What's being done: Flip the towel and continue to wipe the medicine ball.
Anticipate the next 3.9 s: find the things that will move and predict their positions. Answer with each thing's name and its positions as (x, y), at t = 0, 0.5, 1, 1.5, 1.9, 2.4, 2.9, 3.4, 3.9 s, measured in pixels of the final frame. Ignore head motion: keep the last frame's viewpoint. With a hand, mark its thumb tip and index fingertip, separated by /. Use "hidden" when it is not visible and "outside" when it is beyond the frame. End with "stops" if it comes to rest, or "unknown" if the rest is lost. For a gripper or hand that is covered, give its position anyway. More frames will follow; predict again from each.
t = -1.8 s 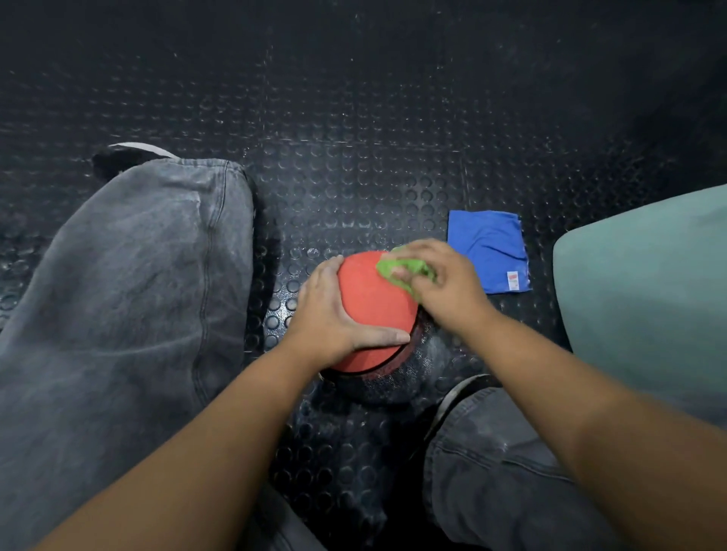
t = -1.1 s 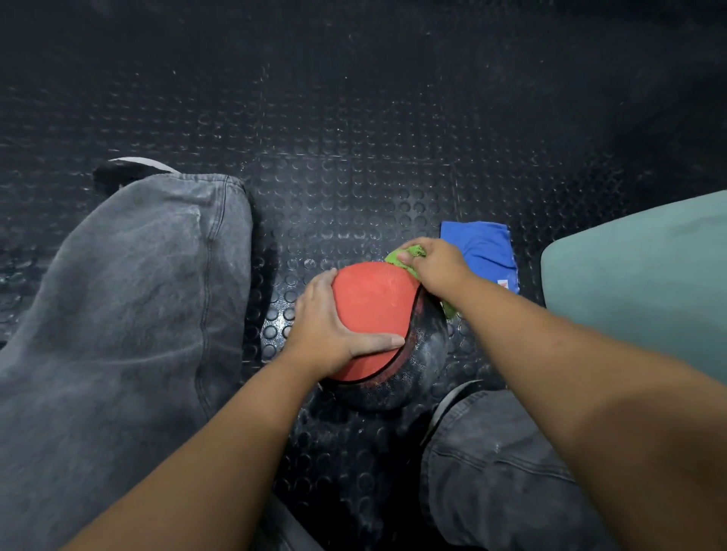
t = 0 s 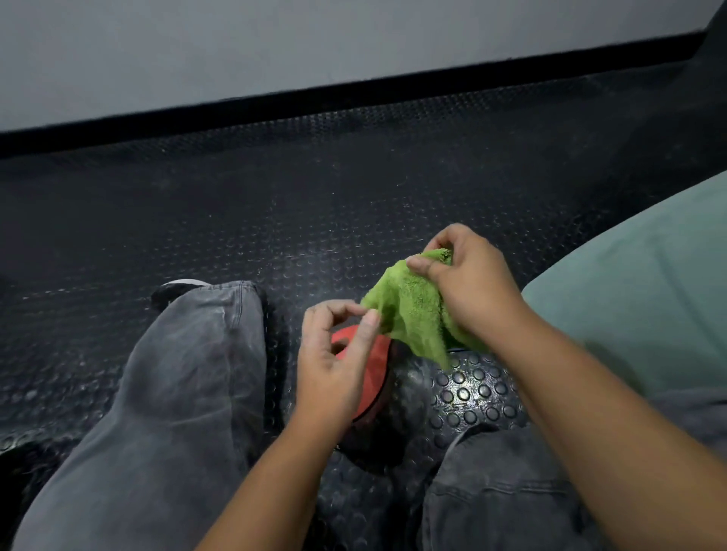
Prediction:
red and black medicine ball: (371, 391) (371, 391) (371, 391) (371, 391) (371, 391) (358, 378) (352, 375) (346, 378) (352, 376)
green towel: (415, 304) (410, 321) (342, 270) (388, 292) (422, 278) (378, 340) (408, 349) (354, 325) (365, 321)
left hand: (375, 311)/(368, 311) (359, 287)/(366, 304) (300, 173)/(305, 213) (419, 218)/(411, 218) (344, 251)/(325, 232) (346, 337)/(346, 325) (329, 348)/(331, 332) (325, 353)/(320, 337) (337, 347)/(331, 332)
right hand: (409, 256)/(426, 255) (411, 247)/(423, 235) (458, 274)/(438, 266) (456, 235)/(354, 248) (444, 245)/(408, 240) (351, 365)/(355, 335) (377, 319)/(387, 334) (341, 326)/(345, 319) (354, 319)/(354, 334)

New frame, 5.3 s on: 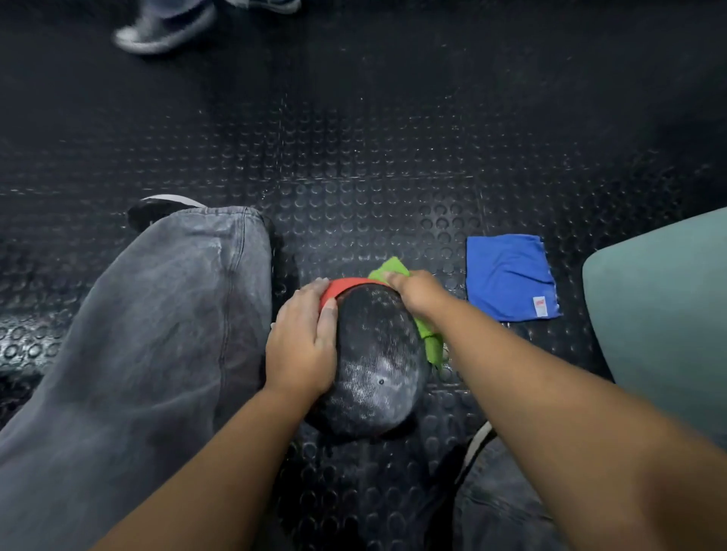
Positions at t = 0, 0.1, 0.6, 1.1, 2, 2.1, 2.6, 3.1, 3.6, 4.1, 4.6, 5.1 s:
red and black medicine ball: (359, 357) (359, 362) (356, 372) (356, 372) (363, 371) (366, 373) (374, 372) (366, 377) (354, 375) (360, 373) (352, 376) (361, 373)
green towel: (415, 310) (416, 314) (418, 318) (390, 307) (390, 306) (401, 305) (414, 312) (395, 307) (411, 320) (409, 323) (373, 324) (399, 307)
left hand: (329, 300)/(329, 278) (328, 310)/(327, 284) (334, 318)/(329, 290) (341, 307)/(332, 298) (344, 307)/(338, 284) (355, 312)/(347, 287) (369, 312)/(354, 287) (344, 316)/(338, 289) (323, 320)/(322, 295) (340, 324)/(329, 295) (330, 329)/(325, 299) (332, 329)/(324, 300)
right hand: (382, 274)/(391, 288) (386, 278)/(391, 294) (394, 291)/(395, 294) (382, 307)/(375, 292) (370, 314)/(374, 294) (382, 315)/(383, 297) (398, 315)/(397, 298) (375, 308)/(376, 301) (394, 286)/(399, 266) (378, 278)/(392, 287) (351, 323)/(354, 316) (360, 276)/(367, 267)

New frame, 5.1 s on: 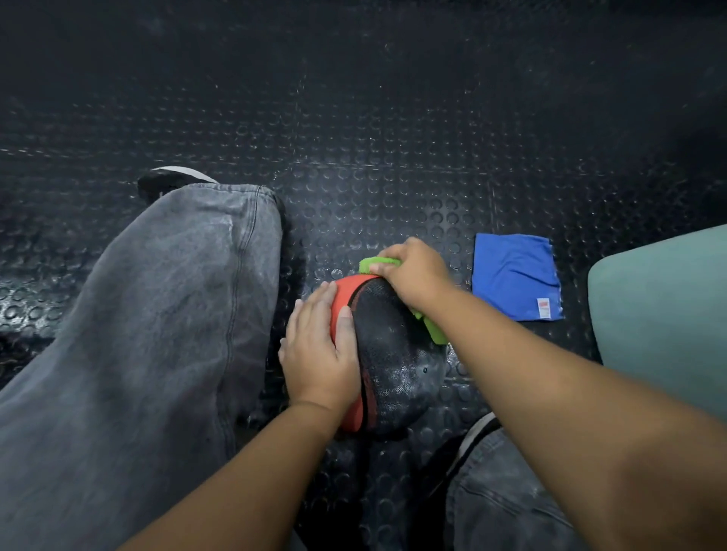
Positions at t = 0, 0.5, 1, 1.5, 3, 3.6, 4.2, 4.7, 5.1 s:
red and black medicine ball: (370, 352) (376, 353) (380, 353) (378, 352) (382, 337) (379, 340) (368, 327) (362, 328) (371, 318)
green towel: (407, 295) (417, 299) (410, 308) (400, 301) (432, 308) (419, 316) (396, 332) (374, 316) (410, 285)
left hand: (341, 310)/(333, 282) (367, 313)/(357, 280) (373, 306)/(366, 276) (365, 306)/(360, 278) (371, 270)/(367, 253) (365, 280)/(364, 261) (333, 248)/(344, 255) (333, 262)/(345, 245) (340, 271)/(345, 247)
right hand: (370, 261)/(378, 253) (391, 270)/(395, 263) (404, 301)/(392, 294) (387, 292)/(381, 290) (413, 280)/(416, 277) (405, 269)/(413, 278) (405, 348)/(376, 325) (355, 335)/(345, 298) (392, 235)/(399, 216)

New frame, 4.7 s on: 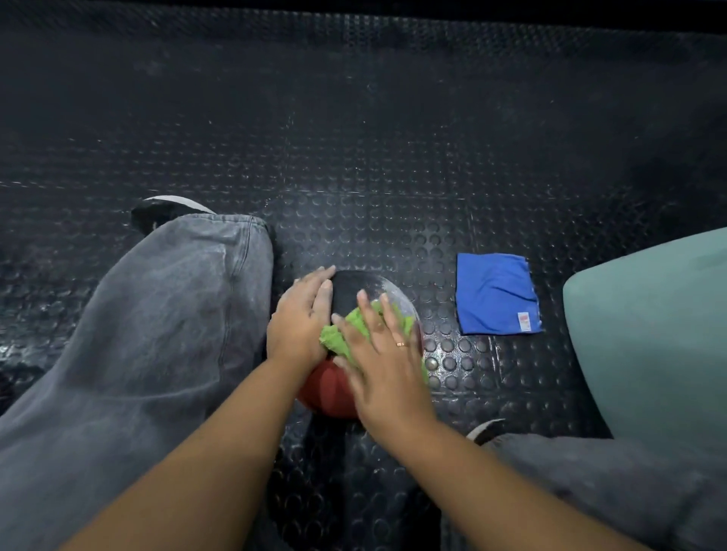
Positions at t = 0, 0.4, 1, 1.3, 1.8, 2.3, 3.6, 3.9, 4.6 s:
red and black medicine ball: (352, 343) (361, 333) (363, 331) (367, 334) (371, 340) (375, 332) (368, 322) (367, 337) (355, 321)
green towel: (363, 329) (396, 302) (387, 307) (392, 297) (412, 302) (398, 308) (390, 300) (415, 304) (391, 295)
left hand: (324, 281)/(335, 265) (330, 289)/(335, 267) (343, 291)/(345, 266) (347, 287)/(347, 266) (359, 310)/(356, 280) (363, 287)/(359, 264) (360, 262)/(359, 252) (361, 305)/(336, 280) (331, 280)/(308, 266)
right hand: (346, 348)/(335, 314) (378, 255)/(384, 238) (371, 256)/(368, 249) (385, 255)/(379, 257) (395, 275)/(395, 269) (399, 262)/(386, 253) (390, 292)/(382, 268) (408, 279)/(396, 275) (397, 265)/(390, 265)

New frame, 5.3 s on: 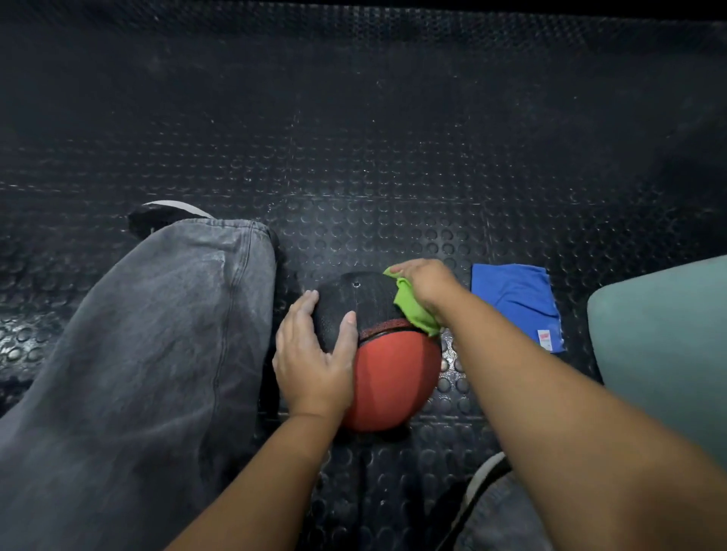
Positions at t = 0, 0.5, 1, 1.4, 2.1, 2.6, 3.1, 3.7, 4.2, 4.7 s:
red and black medicine ball: (365, 351) (360, 351) (360, 354) (367, 357) (360, 327) (347, 314) (341, 321) (352, 330) (360, 355) (362, 390)
green towel: (412, 304) (381, 320) (417, 331) (423, 324) (404, 290) (376, 310) (384, 326) (393, 295) (398, 332) (370, 340)
left hand: (347, 315)/(318, 291) (338, 313)/(312, 291) (335, 325)/(310, 298) (334, 320)/(322, 292) (376, 267)/(350, 248) (343, 239)/(334, 240) (319, 244)/(315, 241) (341, 269)/(321, 250) (376, 323)/(353, 287) (387, 428)/(308, 321)
right hand: (401, 276)/(388, 276) (372, 303)/(360, 280) (419, 290)/(405, 280) (418, 293)/(411, 275) (401, 253)/(398, 245) (388, 302)/(377, 274) (399, 333)/(386, 296) (393, 253)/(395, 251) (411, 305)/(402, 278) (358, 366)/(349, 331)

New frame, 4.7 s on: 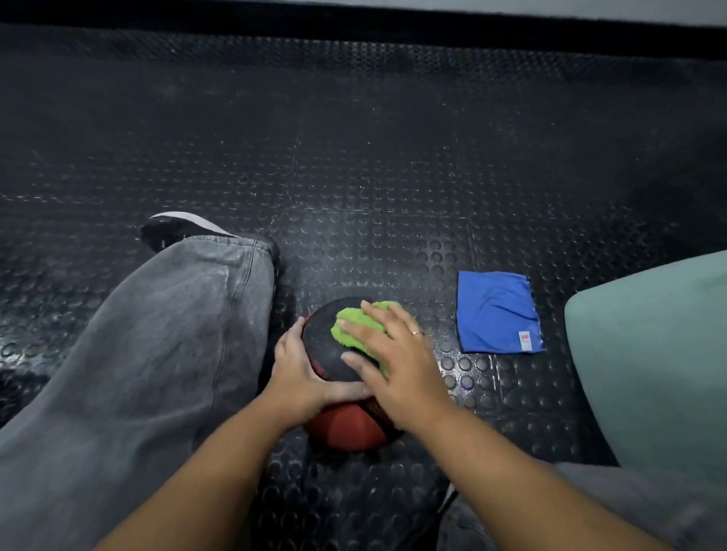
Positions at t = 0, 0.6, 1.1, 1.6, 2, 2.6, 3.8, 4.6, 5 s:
red and black medicine ball: (353, 374) (363, 383) (372, 389) (381, 396) (377, 394) (387, 398) (392, 393) (391, 387) (381, 369)
green towel: (360, 327) (384, 361) (445, 364) (377, 359) (441, 365) (458, 372) (415, 365) (449, 359) (460, 339)
left hand: (373, 400)/(306, 316) (387, 423)/(322, 318) (383, 437)/(338, 319) (387, 451)/(350, 327) (375, 456)/(340, 325) (394, 460)/(365, 324) (409, 447)/(360, 321) (399, 431)/(355, 318) (394, 429)/(373, 293)
right hand: (349, 349)/(342, 320) (380, 325)/(368, 313) (435, 329)/(438, 327) (342, 352)/(341, 333) (422, 321)/(420, 315) (445, 330)/(440, 336) (403, 331)/(381, 316) (437, 320)/(434, 310) (456, 295)/(458, 290)

